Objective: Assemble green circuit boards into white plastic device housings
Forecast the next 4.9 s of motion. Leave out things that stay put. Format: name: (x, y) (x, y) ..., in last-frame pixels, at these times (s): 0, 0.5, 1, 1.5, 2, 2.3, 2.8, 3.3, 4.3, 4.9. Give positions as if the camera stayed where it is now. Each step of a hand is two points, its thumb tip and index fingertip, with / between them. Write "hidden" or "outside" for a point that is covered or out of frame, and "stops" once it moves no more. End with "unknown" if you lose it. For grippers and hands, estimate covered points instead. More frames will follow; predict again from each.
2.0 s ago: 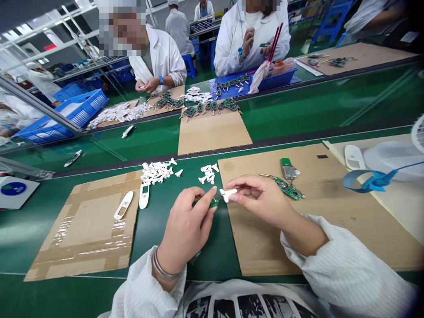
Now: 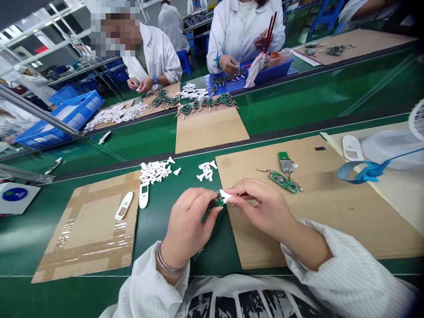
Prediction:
green circuit board with display and probe: (215, 201) (214, 205) (212, 209) (218, 198) (216, 219) (222, 219) (221, 210) (217, 205) (211, 197) (214, 196)
white plastic probe tip: (225, 196) (224, 201) (227, 203) (234, 193) (230, 206) (234, 208) (234, 206) (231, 240) (198, 181) (203, 183)
white plastic device housing: (144, 195) (144, 195) (144, 195) (146, 192) (207, 216) (216, 223) (222, 207) (222, 235) (212, 198) (215, 196)
left hand: (218, 207)/(219, 198) (218, 210)/(217, 200) (207, 205)/(200, 188) (148, 196)/(144, 193) (205, 196)/(225, 204) (222, 209)/(232, 207) (225, 217)/(234, 204) (224, 247)/(229, 232) (200, 185)/(199, 187) (206, 187)/(202, 188)
right hand: (229, 196)/(226, 196) (223, 201)/(214, 199) (223, 205)/(216, 202) (227, 197)/(223, 191) (227, 213)/(215, 208) (232, 212)/(220, 207) (229, 209)/(226, 194) (232, 242)/(226, 235) (209, 213)/(210, 195) (214, 207)/(215, 202)

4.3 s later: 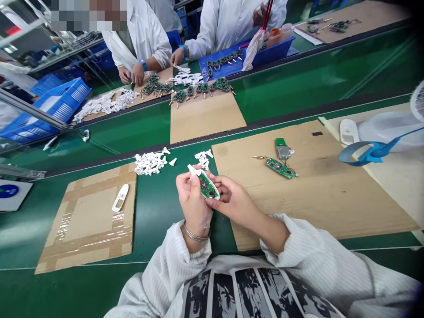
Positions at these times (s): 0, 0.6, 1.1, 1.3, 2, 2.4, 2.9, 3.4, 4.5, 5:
green circuit board with display and probe: (207, 185) (210, 185) (213, 186) (211, 185) (213, 184) (215, 184) (204, 174) (204, 180) (216, 190) (157, 136)
white plastic probe tip: (193, 170) (198, 172) (197, 175) (196, 172) (197, 172) (198, 174) (193, 165) (195, 166) (209, 171) (155, 122)
white plastic device housing: (207, 186) (211, 185) (214, 185) (212, 185) (214, 184) (216, 184) (205, 173) (205, 185) (217, 195) (158, 136)
left hand: (195, 174)/(194, 177) (201, 176)/(197, 177) (202, 177)/(198, 177) (208, 179)/(197, 176) (210, 179)/(198, 177) (213, 182)/(199, 180) (206, 167)/(195, 168) (201, 174)/(209, 161) (218, 180)/(226, 166) (159, 129)/(166, 128)
right hand: (205, 201)/(206, 184) (210, 195)/(211, 190) (214, 193)/(212, 188) (215, 191)/(211, 185) (216, 191)/(214, 185) (216, 194)/(215, 186) (210, 205)/(201, 199) (214, 177)/(213, 180) (211, 181)/(216, 162) (260, 160)/(257, 150)

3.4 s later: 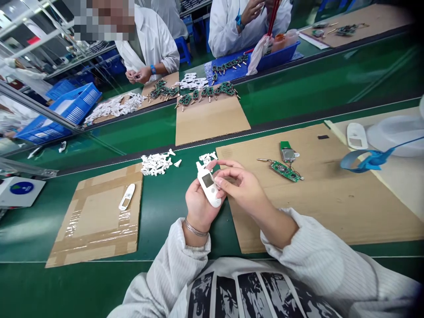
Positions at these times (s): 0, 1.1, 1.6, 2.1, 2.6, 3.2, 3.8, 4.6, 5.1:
green circuit board with display and probe: (209, 181) (221, 191) (163, 137) (134, 144) (80, 158) stops
white plastic probe tip: (200, 167) (214, 171) (162, 123) (156, 124) (83, 153) stops
white plastic device housing: (209, 185) (221, 195) (165, 137) (155, 126) (80, 158) stops
green circuit board with display and probe: (286, 171) (286, 171) (285, 170) (284, 170) (258, 168) (217, 194) (219, 193) (212, 177) (177, 190)
left hand: (205, 175)/(214, 162) (222, 181)/(231, 168) (165, 131)/(172, 130) (165, 113)/(161, 117) (218, 171)/(219, 164) (215, 201)/(218, 180) (216, 196)/(220, 183) (209, 164)/(209, 168) unknown
right hand: (219, 178)/(217, 181) (215, 181)/(221, 163) (264, 162)/(261, 152) (292, 175)/(296, 169) (265, 163)/(258, 179) (218, 189)/(220, 188) (219, 199)/(221, 181) (204, 203)/(207, 202) (144, 197)/(124, 164)

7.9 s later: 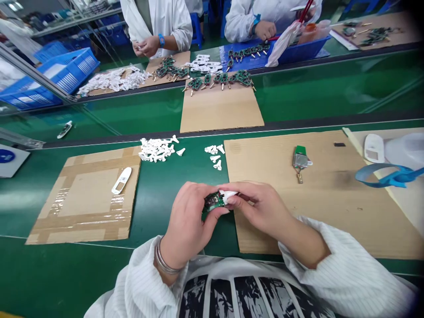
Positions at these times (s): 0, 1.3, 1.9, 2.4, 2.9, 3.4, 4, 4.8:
green circuit board with display and probe: (214, 201) (201, 216) (217, 201) (236, 192) (226, 206) (228, 206) (229, 212) (216, 193)
white plastic probe tip: (229, 196) (222, 206) (235, 196) (257, 188) (244, 201) (242, 199) (250, 206) (245, 233)
white plastic device housing: (122, 180) (193, 188) (214, 199) (216, 203) (220, 204) (221, 203) (230, 206) (235, 226)
left hand: (226, 210)/(220, 193) (191, 180)/(182, 176) (200, 187)/(211, 189) (213, 197)/(222, 192) (217, 197)/(227, 194) (227, 206)/(227, 200) (232, 219)/(240, 200) (235, 239)/(246, 222)
right hand: (228, 196)/(218, 194) (217, 209)/(207, 204) (236, 196)/(224, 191) (252, 194)/(240, 185) (245, 199)/(230, 194) (245, 203)/(231, 196) (243, 211)/(244, 205) (252, 238)/(243, 229)

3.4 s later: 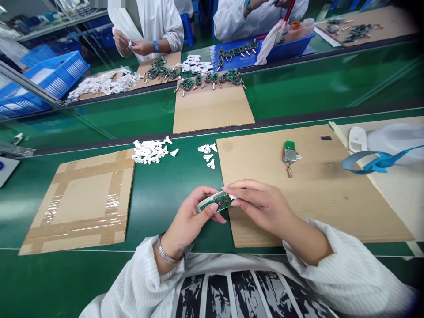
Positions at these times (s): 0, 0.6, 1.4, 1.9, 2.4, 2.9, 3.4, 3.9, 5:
green circuit board with display and probe: (218, 202) (216, 208) (205, 191) (200, 182) (214, 182) (210, 181) (212, 177) (208, 171) (209, 172)
white plastic probe tip: (231, 195) (235, 201) (226, 227) (192, 163) (200, 169) (194, 165) (196, 164) (193, 158) (204, 157)
white plastic device housing: (212, 201) (222, 202) (228, 221) (202, 186) (217, 182) (212, 181) (214, 177) (209, 172) (210, 178)
left hand: (218, 203)/(218, 197) (222, 215)/(229, 196) (222, 234)/(232, 216) (194, 167)/(199, 170) (204, 173)/(205, 174) (210, 170)/(199, 169) (212, 168)/(200, 169) (207, 159)/(197, 162) (201, 161)/(219, 150)
right hand: (235, 198)/(220, 193) (231, 206)/(232, 201) (234, 231)/(229, 223) (226, 186)/(221, 184) (213, 193)/(223, 191) (214, 184)/(212, 180) (215, 184)/(216, 178) (219, 177)/(218, 166) (217, 173)/(219, 176)

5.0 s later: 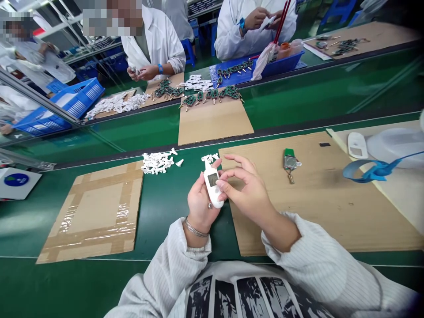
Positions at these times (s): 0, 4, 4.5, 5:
green circuit board with display and probe: (213, 180) (136, 142) (136, 142) hidden
white plastic probe tip: (207, 166) (139, 136) (139, 136) hidden
white plastic device housing: (214, 186) (136, 142) (136, 142) hidden
left hand: (205, 171)/(221, 159) outside outside outside

